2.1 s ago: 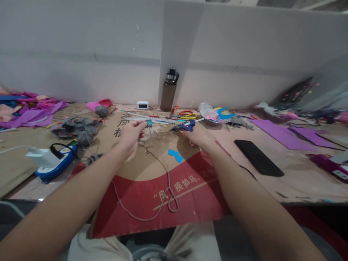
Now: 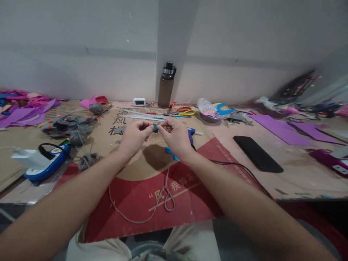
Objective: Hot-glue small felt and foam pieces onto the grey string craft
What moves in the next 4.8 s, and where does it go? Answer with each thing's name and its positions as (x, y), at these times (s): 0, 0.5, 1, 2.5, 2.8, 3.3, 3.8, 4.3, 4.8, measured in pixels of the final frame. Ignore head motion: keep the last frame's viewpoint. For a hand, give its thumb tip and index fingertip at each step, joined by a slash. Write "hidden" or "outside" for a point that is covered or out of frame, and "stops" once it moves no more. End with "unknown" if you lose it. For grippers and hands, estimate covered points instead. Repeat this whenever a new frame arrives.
teal craft piece with grey string: (155, 128) (156, 131) (161, 128) (163, 130) (162, 131) (163, 131) (161, 133) (163, 130) (160, 133)
left hand: (156, 126)/(154, 128) (157, 128)/(155, 131) (150, 125)/(149, 129) (146, 122)/(141, 123) (133, 111)/(130, 109) (148, 132)/(148, 129) (153, 137)/(154, 135) (154, 134)/(154, 132) (155, 132)/(153, 131)
right hand: (159, 126)/(161, 130) (158, 127)/(157, 128) (164, 125)/(166, 128) (166, 127)/(167, 129) (165, 128)/(166, 130) (164, 129)/(168, 130) (162, 129)/(166, 131) (165, 128)/(169, 131) (162, 130)/(165, 132)

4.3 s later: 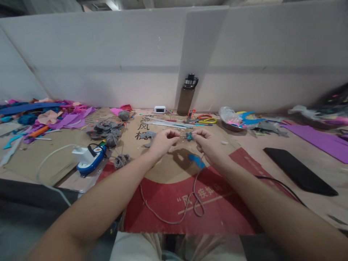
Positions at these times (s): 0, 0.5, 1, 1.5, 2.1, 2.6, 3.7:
left hand: (180, 139)/(180, 137) (181, 137)/(179, 136) (182, 130)/(181, 143) (189, 139)/(187, 138) (185, 137)/(183, 138) (188, 137)/(186, 141) (187, 137)/(183, 140)
right hand: (191, 135)/(195, 137) (189, 136)/(191, 138) (192, 132)/(194, 135) (189, 137)/(189, 138) (186, 137)/(186, 137) (188, 139)/(186, 139) (187, 139)/(187, 143)

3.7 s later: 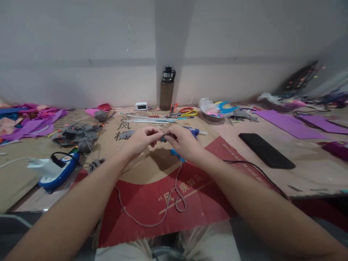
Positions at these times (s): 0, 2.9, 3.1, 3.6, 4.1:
blue hot glue gun: (194, 132) hidden (186, 131) (179, 117) (171, 123)
teal craft piece with grey string: (164, 138) (145, 124) stops
left hand: (164, 133)/(162, 137) (147, 124)/(143, 125) (146, 125)/(142, 125) (145, 124)/(140, 126) (147, 125)/(141, 127)

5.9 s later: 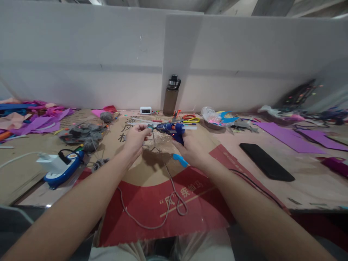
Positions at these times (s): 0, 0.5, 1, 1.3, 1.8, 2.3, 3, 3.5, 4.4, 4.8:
blue hot glue gun: (175, 129) (175, 129) (188, 135) (197, 138) stops
teal craft piece with grey string: (150, 128) (146, 125) (151, 126) (156, 130) (157, 131) (161, 134) (165, 137) stops
left hand: (153, 129)/(150, 128) (150, 128)/(145, 127) (155, 130)/(148, 128) (159, 132)/(154, 128) (161, 134)/(157, 131) (165, 137)/(161, 133) (170, 140)/(170, 139) (168, 141)/(169, 145) (167, 137)/(167, 139) (169, 138)/(168, 141)

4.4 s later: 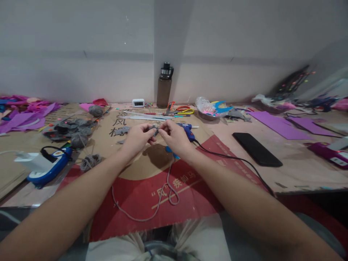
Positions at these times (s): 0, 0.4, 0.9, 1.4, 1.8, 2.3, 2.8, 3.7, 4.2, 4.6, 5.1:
blue hot glue gun: (188, 130) (188, 130) (188, 130) (188, 130) (188, 130) (188, 130) (188, 130) (188, 130) (182, 128) (179, 111) (168, 115)
teal craft piece with grey string: (156, 131) (156, 131) (156, 131) (157, 130) (156, 132) (156, 131) (160, 132) (122, 113) (143, 120) stops
left hand: (158, 130)/(158, 132) (160, 131)/(159, 133) (160, 133)/(159, 135) (161, 130)/(159, 131) (159, 129)/(157, 130) (158, 127)/(155, 128) (161, 130)/(159, 130) (123, 111)/(121, 112) (143, 118)/(141, 119) stops
right hand: (160, 130)/(160, 130) (161, 130)/(162, 131) (160, 130)/(161, 132) (161, 129)/(161, 128) (160, 130)/(159, 131) (159, 128)/(162, 132) (161, 128)/(162, 131) (160, 135)/(160, 139) (181, 134)/(185, 134) (177, 126)/(177, 117) (167, 128)/(167, 115)

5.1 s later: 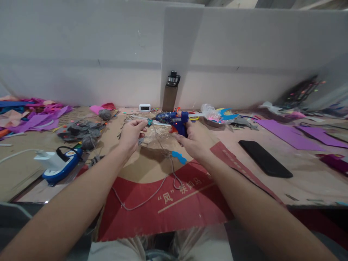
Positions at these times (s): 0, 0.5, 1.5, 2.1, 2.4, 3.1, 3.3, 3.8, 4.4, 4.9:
blue hot glue gun: (176, 120) (173, 122) (174, 123) (185, 129) (191, 136) stops
teal craft piece with grey string: (150, 123) (151, 124) (151, 123) (150, 124) (154, 123) (157, 127) (158, 127) (161, 128) stops
left hand: (149, 121)/(147, 123) (151, 122)/(150, 123) (151, 121)/(149, 124) (150, 122)/(148, 124) (153, 123)/(152, 124) (157, 124)/(155, 126) (158, 125)/(156, 126) (162, 128)/(162, 127) (161, 128)/(161, 128) (161, 129)/(161, 131)
right hand: (174, 133)/(174, 120) (172, 135)/(171, 117) (175, 135)/(172, 125) (185, 137)/(186, 135) (179, 125)/(183, 123) (160, 124)/(162, 130) (162, 123)/(163, 131) (164, 122)/(166, 134) (163, 122)/(165, 133) (163, 127)/(162, 129)

